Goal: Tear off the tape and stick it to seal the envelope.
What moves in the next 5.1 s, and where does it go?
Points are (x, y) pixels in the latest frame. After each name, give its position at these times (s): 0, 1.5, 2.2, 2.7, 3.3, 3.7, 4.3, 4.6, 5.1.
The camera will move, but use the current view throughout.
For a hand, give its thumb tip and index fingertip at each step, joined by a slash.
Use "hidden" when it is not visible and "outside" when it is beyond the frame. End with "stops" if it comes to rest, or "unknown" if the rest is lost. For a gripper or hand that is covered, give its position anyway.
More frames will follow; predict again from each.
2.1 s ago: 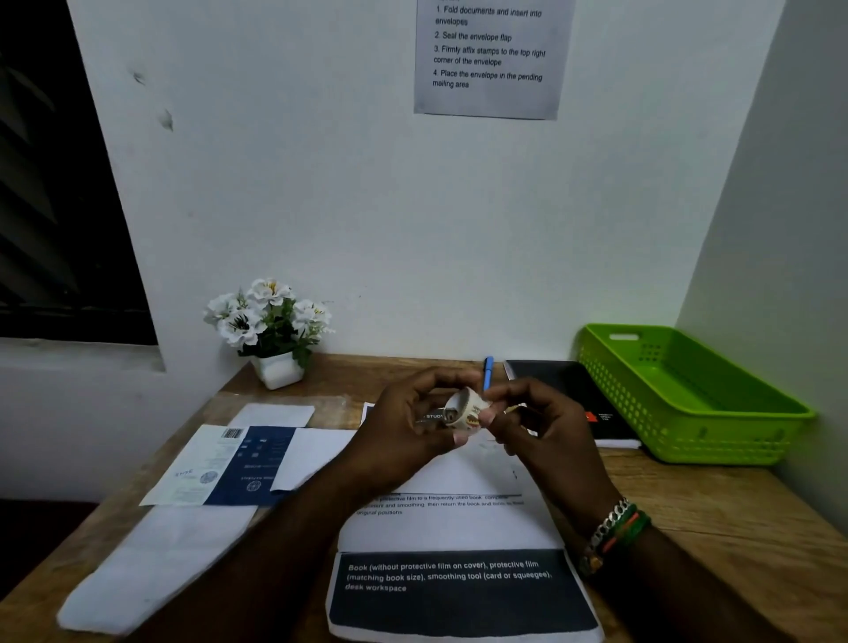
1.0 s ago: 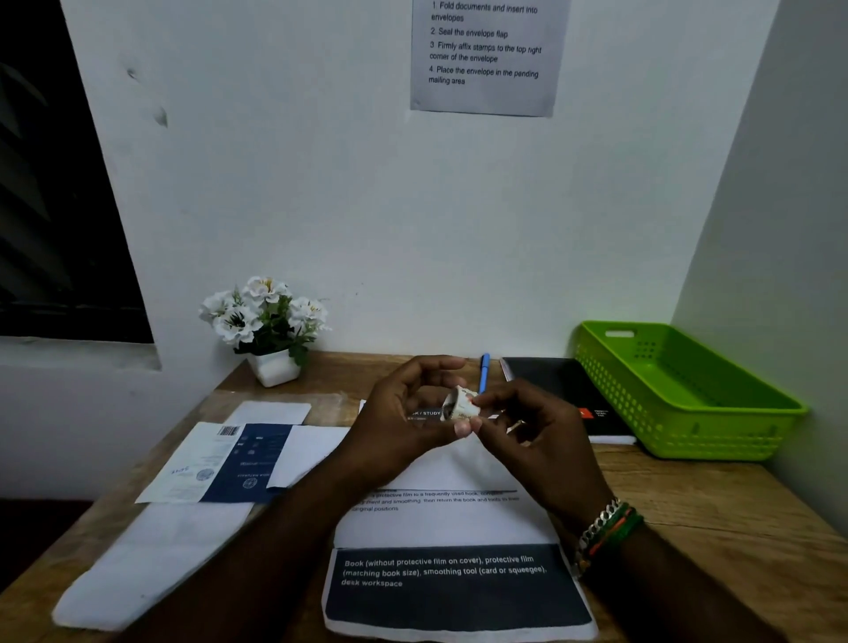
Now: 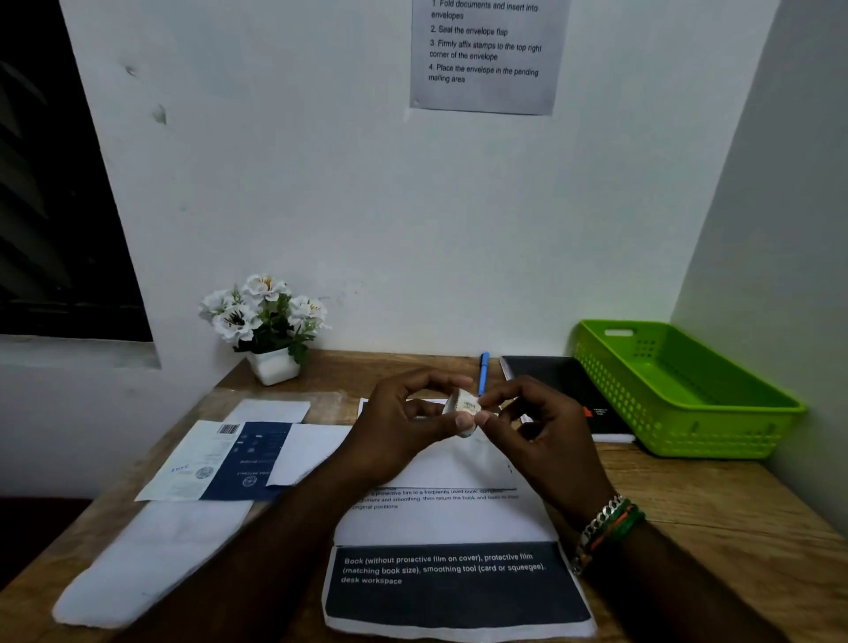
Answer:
left hand: (474, 417)/(469, 382) (465, 434)/(470, 377) (469, 441)/(477, 388) (475, 437)/(481, 390) (471, 432)/(473, 382) stops

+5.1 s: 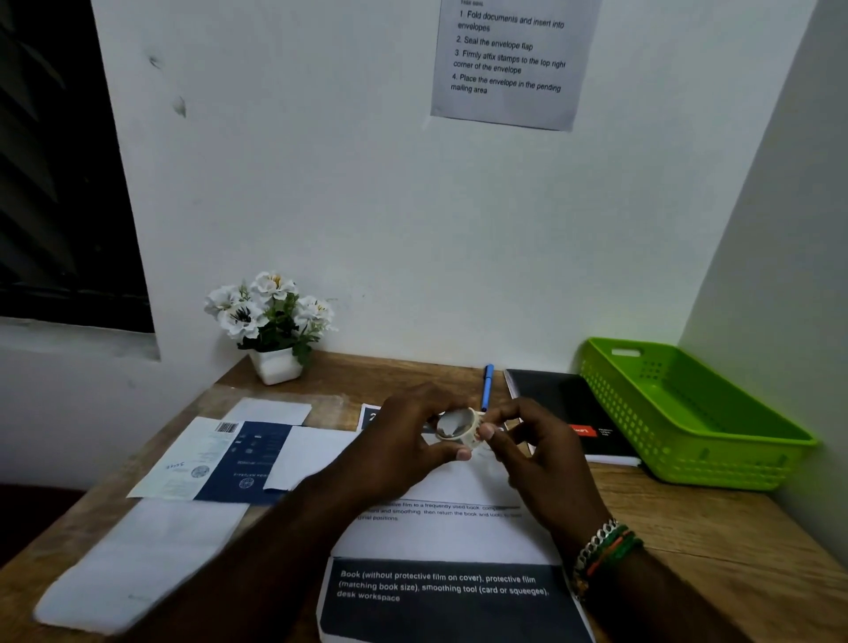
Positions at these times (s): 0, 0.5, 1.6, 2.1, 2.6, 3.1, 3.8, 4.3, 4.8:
small roll of patterned tape: (460, 427) (459, 427) (458, 417) (460, 413) (458, 414) (432, 412) (388, 380) stops
left hand: (471, 449)/(475, 399) (474, 447)/(475, 413) (471, 433)/(470, 414) (479, 422)/(468, 404) (479, 420)/(463, 410) (456, 414)/(436, 425) (396, 386)/(386, 377) (489, 381)/(473, 388) (478, 409)/(485, 407)
right hand: (480, 428)/(484, 430) (485, 423)/(490, 429) (488, 423)/(489, 428) (488, 417)/(491, 426) (496, 411)/(496, 420) (517, 400)/(517, 406) (518, 415)/(521, 399) (509, 419)/(510, 423) (523, 411)/(509, 421)

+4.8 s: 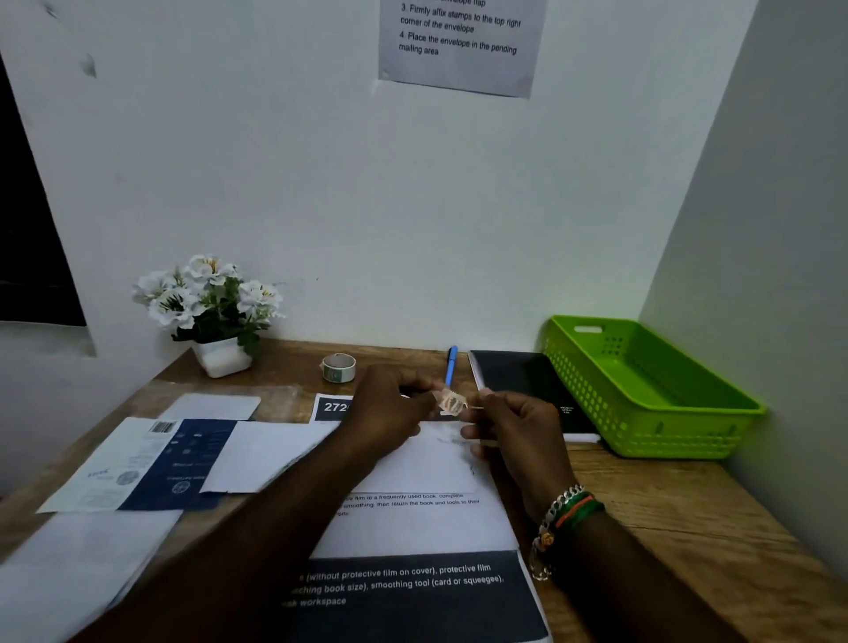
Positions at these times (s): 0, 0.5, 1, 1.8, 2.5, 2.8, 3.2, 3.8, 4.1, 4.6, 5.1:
small piece of patterned tape: (450, 402) (448, 414) (458, 402) (446, 428) stops
left hand: (435, 394)/(443, 391) (439, 397)/(460, 398) (432, 393)/(448, 371) (429, 418)/(433, 419) (435, 416)/(432, 421) (435, 414)/(430, 420) (436, 414)/(432, 420) (434, 420)/(436, 422) (438, 418)/(438, 421) (445, 435)/(439, 423) (445, 432)/(441, 419)
right hand: (481, 394)/(466, 405) (461, 425)/(458, 431) (470, 404)/(473, 418) (456, 433)/(461, 447) (451, 434)/(453, 446) (446, 436)/(453, 446) (445, 437)/(452, 445) (449, 440)/(456, 447) (453, 439)/(461, 436) (460, 432)/(446, 430) (472, 441)/(439, 436)

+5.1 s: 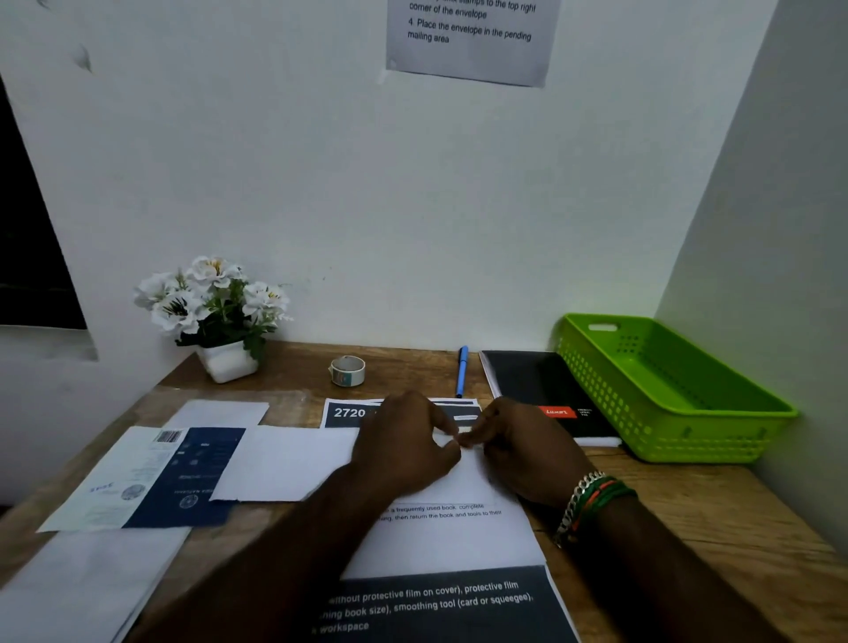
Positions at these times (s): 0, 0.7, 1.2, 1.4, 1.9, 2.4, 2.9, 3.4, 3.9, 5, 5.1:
small piece of patterned tape: (464, 437) (462, 436) (462, 438) (463, 440) (467, 443) (467, 443) (554, 400) (532, 410) (512, 419) hidden hidden
long white envelope: (331, 459) (331, 459) (331, 459) (331, 459) (331, 459) (361, 463) (425, 381) (418, 439) (393, 420) (723, 377) (729, 381)
printed paper sheet numbered 2720: (429, 521) (429, 521) (429, 521) (429, 521) (429, 521) (429, 521) (461, 499) (457, 540) (447, 538) (686, 560) (686, 560)
left hand: (462, 437)/(457, 422) (451, 440)/(454, 423) (452, 439)/(456, 423) (453, 436)/(453, 421) (390, 401)/(391, 396) (273, 444)/(248, 414) (296, 323)/(279, 294) (305, 390)/(299, 361) (266, 387)/(250, 352) (667, 388)/(640, 361) (689, 415)/(665, 390)
right hand: (490, 445)/(455, 441) (488, 450)/(457, 450) (490, 441)/(465, 435) (480, 438)/(470, 440) (511, 417)/(493, 423) (456, 488)/(479, 451) (546, 439)/(543, 430) (519, 480)/(507, 461) (503, 440)/(490, 419) (838, 423)/(828, 418) (826, 423)/(818, 418)

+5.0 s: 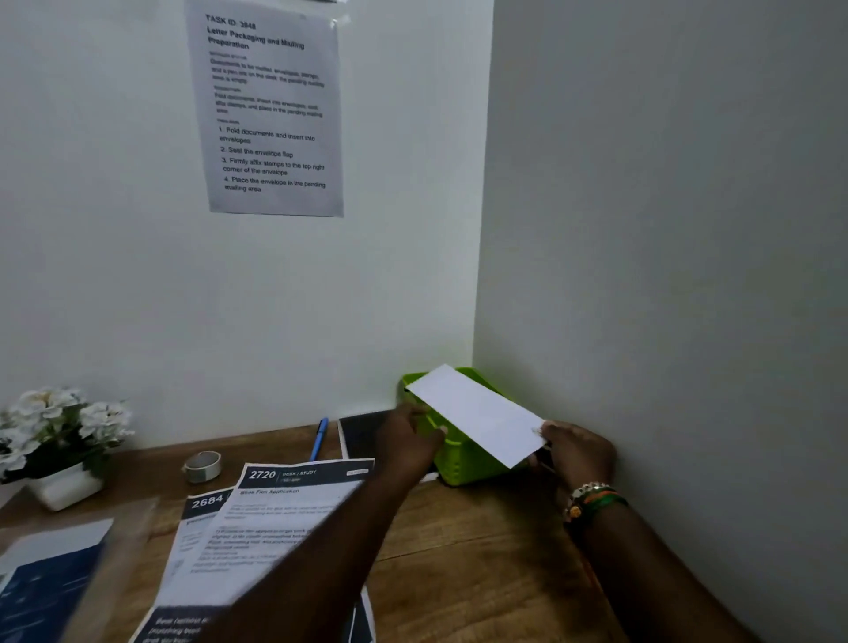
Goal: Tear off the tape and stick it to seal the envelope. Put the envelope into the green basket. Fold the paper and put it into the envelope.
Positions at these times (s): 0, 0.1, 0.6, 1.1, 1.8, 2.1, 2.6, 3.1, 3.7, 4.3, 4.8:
long white envelope: (477, 414) (483, 416) (487, 428) (455, 433) stops
printed paper sheet numbered 2720: (265, 544) (265, 544) (265, 544) (265, 544) (144, 636) (124, 628) (180, 586) (181, 575) (164, 617) (183, 610) (172, 607)
left hand: (445, 429)/(429, 412) (463, 446)/(450, 430) (460, 450)/(453, 435) (343, 471)/(337, 445) (236, 559)/(228, 505) (224, 557)/(226, 516) (233, 527)/(220, 485) (237, 527)/(217, 460) (237, 516)/(232, 511) (247, 523)/(249, 501) (219, 489)/(210, 504)
right hand: (537, 432)/(534, 430) (536, 433)/(530, 431) (511, 436)/(533, 432) (471, 414)/(482, 413) (312, 579)/(302, 551) (301, 557)/(291, 539) (306, 494)/(312, 461) (309, 504)/(303, 460) (298, 516)/(321, 526) (291, 521)/(295, 505) (300, 493)/(309, 492)

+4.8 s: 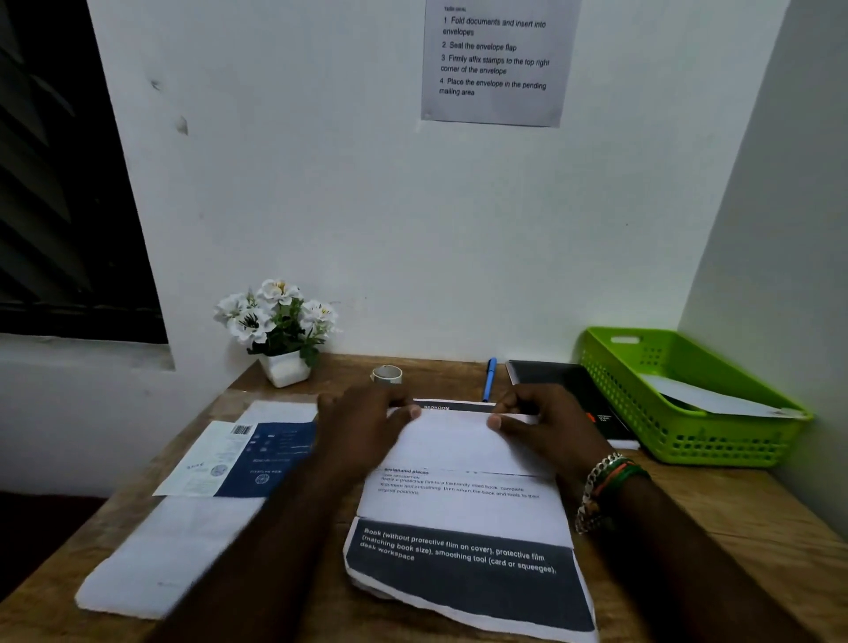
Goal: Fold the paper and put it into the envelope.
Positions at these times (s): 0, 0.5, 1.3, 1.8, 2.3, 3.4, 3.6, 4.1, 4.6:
printed paper sheet numbered 2720: (464, 497) (460, 492) (470, 481) (457, 468) (461, 470) stops
left hand: (416, 400)/(407, 412) (400, 394)/(400, 404) (424, 418)/(414, 389) (418, 431)/(420, 422) (442, 435)/(435, 417) (443, 442)/(422, 431) (440, 442)/(411, 438) (441, 447)/(421, 412) (460, 410)/(458, 408)
right hand: (491, 424)/(502, 425) (514, 416)/(518, 420) (518, 396)/(526, 392) (515, 435)/(516, 429) (492, 442)/(492, 433) (472, 444)/(482, 450) (503, 439)/(508, 447) (483, 444)/(484, 428) (483, 427)/(492, 424)

